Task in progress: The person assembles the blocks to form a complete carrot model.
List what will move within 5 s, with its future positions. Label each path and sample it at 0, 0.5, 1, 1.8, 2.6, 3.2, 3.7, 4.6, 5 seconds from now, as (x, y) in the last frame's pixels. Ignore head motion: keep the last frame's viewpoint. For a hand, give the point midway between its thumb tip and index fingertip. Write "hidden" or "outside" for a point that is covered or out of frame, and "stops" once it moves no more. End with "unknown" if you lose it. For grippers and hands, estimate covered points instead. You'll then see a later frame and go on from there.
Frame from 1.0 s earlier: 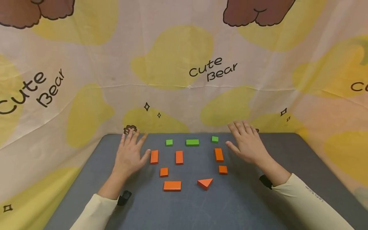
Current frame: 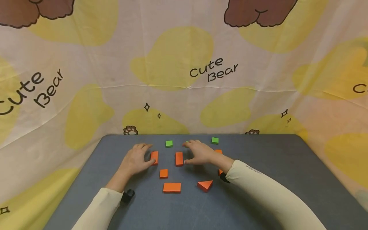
orange rectangular block: (154, 157) (154, 157) (154, 158) (157, 158) (178, 157) stops
orange rectangular block: (179, 158) (179, 159) (179, 159) (187, 159) stops
left hand: (151, 153) (151, 154) (153, 158) (158, 158) (178, 158) stops
right hand: (181, 154) (177, 159) (177, 160) (185, 159) (186, 159) (184, 159) (184, 160) (201, 154) (212, 156)

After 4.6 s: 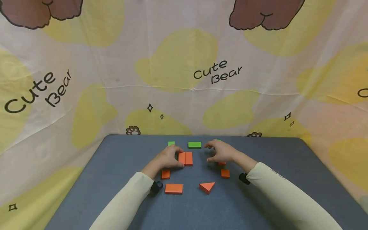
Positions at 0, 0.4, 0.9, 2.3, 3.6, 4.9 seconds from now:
orange rectangular block: (222, 164) (220, 156) (220, 158) (195, 157) stops
right hand: (203, 155) (213, 157) (218, 159) (193, 159) (193, 145) (189, 147)

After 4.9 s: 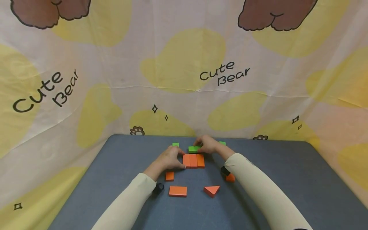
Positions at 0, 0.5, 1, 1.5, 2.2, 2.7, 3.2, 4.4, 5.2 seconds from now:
small green square block: (223, 143) (223, 143) (223, 143) (223, 143) hidden hidden (222, 143) (203, 144) (202, 146)
right hand: (194, 149) (193, 151) (193, 151) (193, 151) (199, 147) (212, 141) (218, 143) (201, 144) (199, 146)

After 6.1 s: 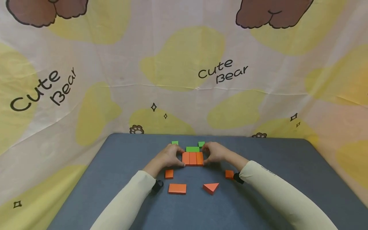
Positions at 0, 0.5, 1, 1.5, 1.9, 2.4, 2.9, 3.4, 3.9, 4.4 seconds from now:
small green square block: (175, 143) (175, 143) (175, 143) (175, 143) (177, 143) (182, 143) stops
left hand: (183, 159) (184, 157) (176, 145) (173, 144) (175, 143) (180, 144) (180, 145) (179, 147) (167, 173) (168, 176)

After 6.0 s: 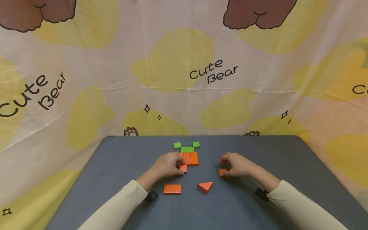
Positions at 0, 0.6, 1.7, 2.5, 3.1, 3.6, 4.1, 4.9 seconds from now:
small orange square block: (223, 172) (223, 172) (193, 168) stops
orange rectangular block: (172, 189) (172, 189) (172, 189) (172, 189) (172, 189) (172, 189) (173, 189) (187, 178)
left hand: (182, 170) (182, 170) (182, 170) (182, 170) (180, 173) (171, 189) (171, 191) (184, 179)
right hand: (219, 170) (221, 174) (192, 169) (189, 168) (192, 163) (193, 160) (195, 160) (203, 183)

